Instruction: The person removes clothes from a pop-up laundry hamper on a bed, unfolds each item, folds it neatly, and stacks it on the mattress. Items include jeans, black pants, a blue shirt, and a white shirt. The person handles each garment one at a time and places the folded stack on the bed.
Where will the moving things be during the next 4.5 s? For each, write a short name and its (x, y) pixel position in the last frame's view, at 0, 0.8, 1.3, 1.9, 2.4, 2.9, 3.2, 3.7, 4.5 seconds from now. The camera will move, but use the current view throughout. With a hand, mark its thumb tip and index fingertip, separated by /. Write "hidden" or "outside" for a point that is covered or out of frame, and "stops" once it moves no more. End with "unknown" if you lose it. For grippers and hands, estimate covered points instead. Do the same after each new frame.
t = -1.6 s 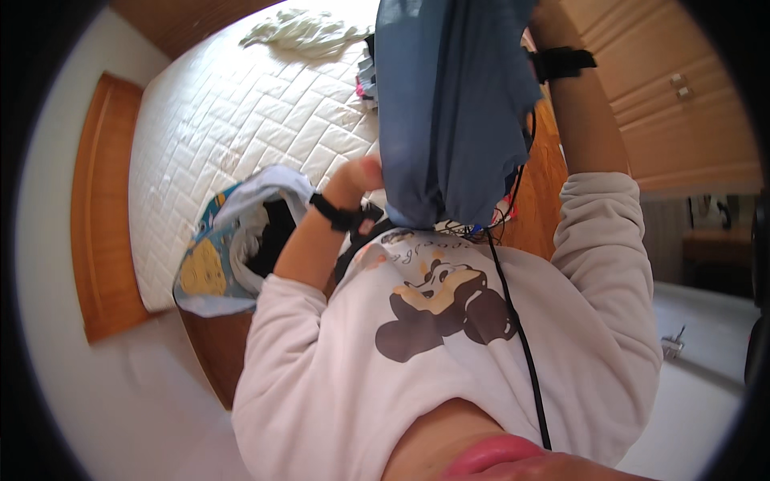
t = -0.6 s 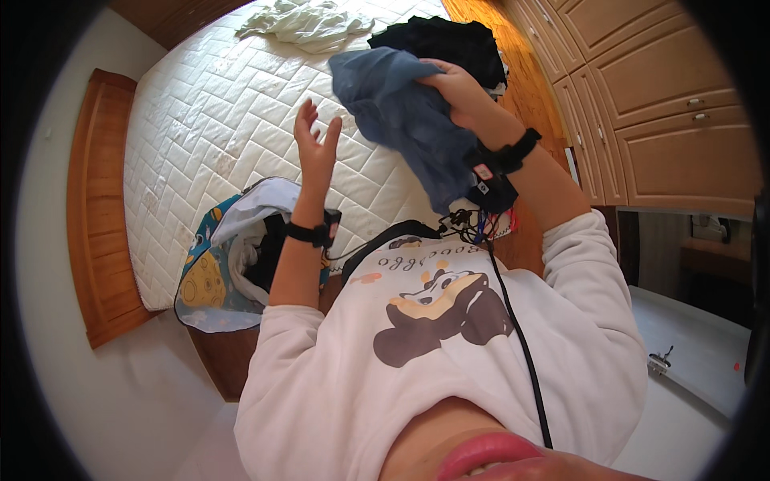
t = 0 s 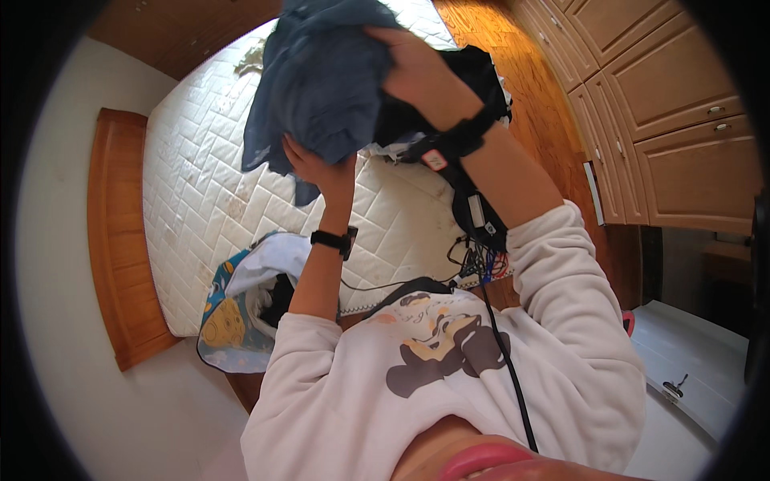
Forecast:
blue garment: (319, 90) (432, 88) (425, 87) stops
white shirt with dark trim: (259, 303) (259, 303) (259, 303) (259, 303) (259, 303) (259, 303) (253, 302) (244, 316) (330, 346)
left hand: (357, 144)/(291, 133) (422, 120)/(407, 78) (423, 121)/(407, 82) (352, 205)/(336, 182) (252, 304)/(251, 299) (285, 286)/(281, 284) (267, 300)/(266, 299) (266, 281)/(275, 273) (265, 324)/(273, 299)
right hand: (371, 24)/(352, 19) (447, 93)/(460, 64) (434, 100)/(450, 71) (438, 94)/(447, 68) (493, 136)/(503, 114) (507, 210)/(520, 185) (516, 233)/(527, 208) (410, 243)/(407, 220) (452, 202)/(420, 200)

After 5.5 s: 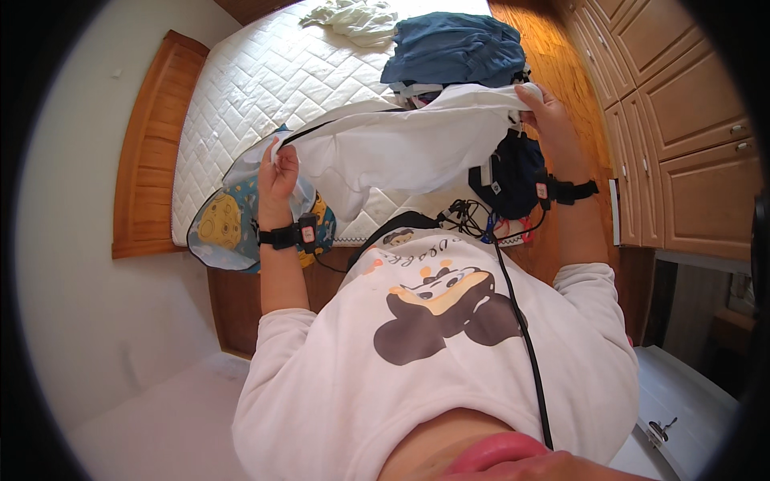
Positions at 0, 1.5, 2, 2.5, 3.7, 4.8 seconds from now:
white shirt with dark trim: (403, 144) (428, 121) (415, 105) (407, 82) (414, 102) (434, 135)
left hand: (272, 141)/(275, 143) (420, 82)/(433, 78) (364, 74)/(366, 52) (346, 64)/(370, 46) (406, 94)/(395, 60) (387, 126)/(392, 89)
right hand: (521, 89)/(516, 94) (466, 120)/(465, 96) (433, 100)/(435, 84) (405, 122)/(402, 109) (422, 85)/(404, 94) (434, 123)/(427, 122)

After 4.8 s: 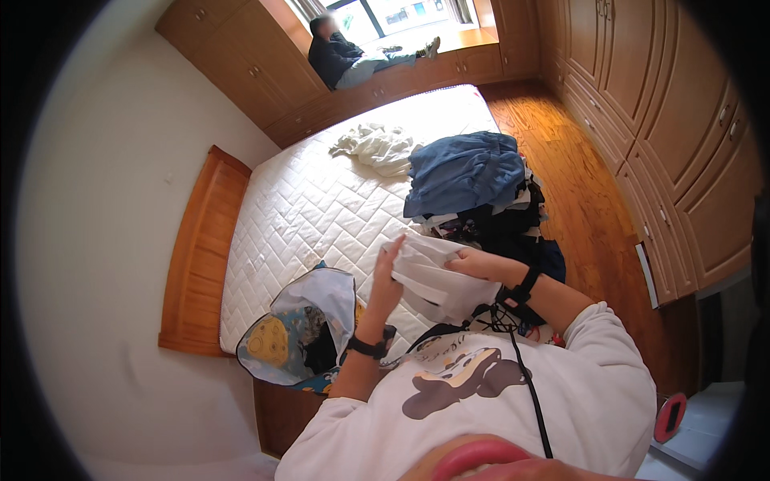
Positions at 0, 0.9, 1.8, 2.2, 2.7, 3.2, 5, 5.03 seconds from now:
white shirt with dark trim: (439, 279) (421, 274) (403, 296) (403, 288) (406, 278) (389, 288) (438, 304) (438, 304)
left hand: (404, 271)/(403, 239) (371, 267)/(366, 254) (350, 259)/(357, 250) (375, 275)/(376, 269) (339, 291)/(345, 277) (333, 270)/(331, 261) (405, 348)/(396, 352) (405, 349)/(396, 352)
right hand: (445, 261)/(441, 259) (444, 208)/(441, 199) (441, 310)/(439, 307) (404, 272)/(396, 268) (437, 223)/(432, 220) (436, 263)/(436, 264) (499, 298)/(511, 290) (500, 298)/(511, 291)

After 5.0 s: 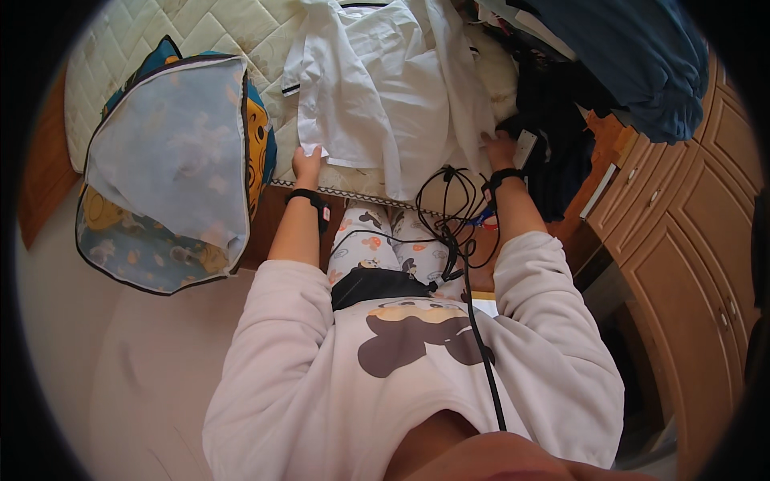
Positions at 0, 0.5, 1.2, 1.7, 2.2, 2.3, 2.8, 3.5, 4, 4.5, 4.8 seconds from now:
white shirt with dark trim: (391, 90) (402, 114) (384, 105) (363, 101) (371, 99) (377, 99) (395, 100) (394, 101) (393, 101) (388, 106) (394, 109)
left hand: (317, 147)/(302, 146) (281, 195)/(272, 184) (315, 102)/(310, 104) (274, 80)/(263, 81) (349, 78)/(330, 68) (354, 70)/(319, 58) (350, 41)/(346, 49) (360, 53)/(351, 32) (387, 62)/(388, 34) (329, 173)/(314, 167) (341, 204)/(338, 203)
right hand: (484, 133)/(501, 130) (566, 158)/(566, 151) (427, 114)/(430, 101) (420, 48)/(435, 44) (377, 69)/(378, 51) (413, 56)/(422, 41) (468, 33)/(481, 20) (457, 69)/(468, 58) (484, 60)/(483, 55) (470, 162)/(474, 153) (492, 185)/(493, 180)

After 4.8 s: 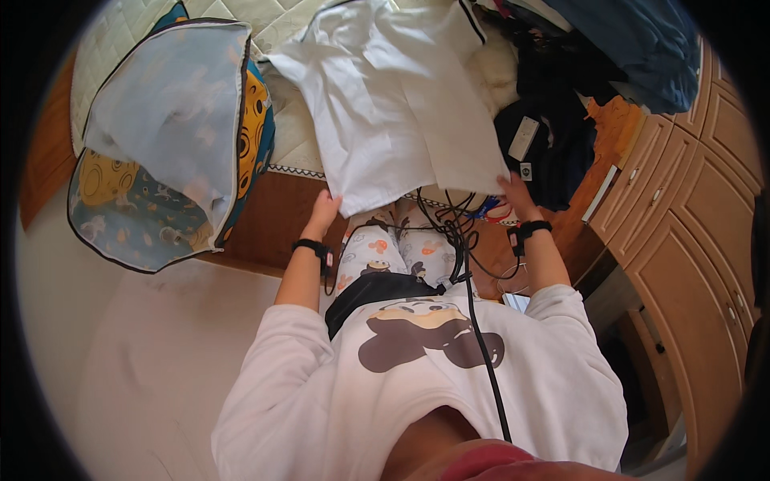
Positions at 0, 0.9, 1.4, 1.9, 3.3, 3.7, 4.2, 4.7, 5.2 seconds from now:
white shirt with dark trim: (397, 102) (392, 93) (411, 114) (409, 88) outside outside (665, 11) stops
dark navy garment with gray lining: hidden hidden (172, 189) (172, 189) (172, 189) (172, 189) (172, 189) (207, 134) (88, 262)
left hand: (342, 197)/(339, 196) (338, 149)/(346, 155) (336, 156)/(335, 144) (431, 140)/(442, 106) (411, 164)/(413, 139) (262, 243)/(264, 216) (179, 114)/(168, 113) (233, 115)/(223, 118) (98, 156)/(103, 147)
right hand: (498, 176)/(499, 173) (463, 119)/(460, 124) (496, 118)/(499, 108) (447, 156)/(460, 109) unknown

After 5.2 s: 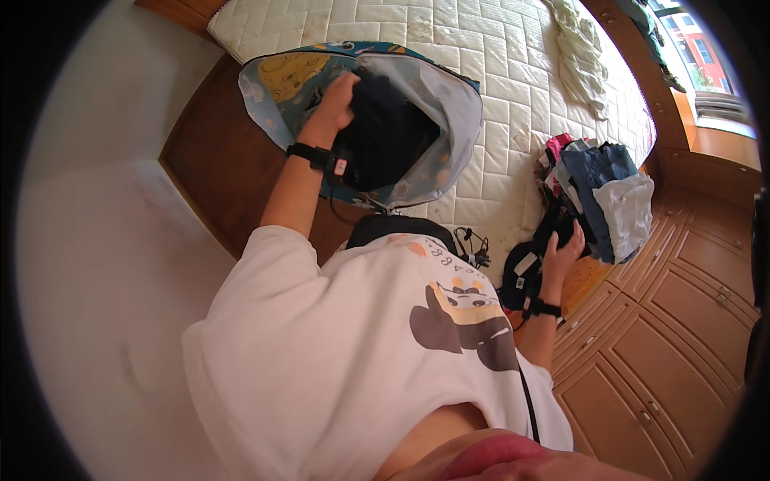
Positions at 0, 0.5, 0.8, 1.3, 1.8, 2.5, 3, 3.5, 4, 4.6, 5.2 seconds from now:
dark navy garment with gray lining: (379, 130) (491, 213) (502, 209) (526, 172) (610, 165) (607, 306) (594, 346) (578, 320) (591, 347) (612, 343) (577, 344)
small black garment: hidden hidden hidden hidden (362, 118) (375, 155) (375, 155) (375, 155) (375, 155) (375, 155) hidden
left hand: (355, 75)/(363, 77) (346, 19)/(379, 23) (381, 15)/(403, 15) (414, 143)/(421, 139) (317, 110)/(315, 110) (556, 157)/(567, 161) (605, 268)/(609, 265) (476, 191)/(475, 183) (629, 139)/(631, 129) (557, 202)/(568, 212) (510, 148)/(518, 160)
right hand: (557, 233)/(576, 220) (438, 191)/(462, 138) (449, 99)/(447, 74) (502, 127)/(524, 94) (702, 183)/(680, 152) (657, 350)/(660, 328) (582, 270)/(592, 247) (608, 256)/(610, 242) (645, 283)/(648, 264) (644, 302)/(641, 278) (599, 265)/(611, 239)

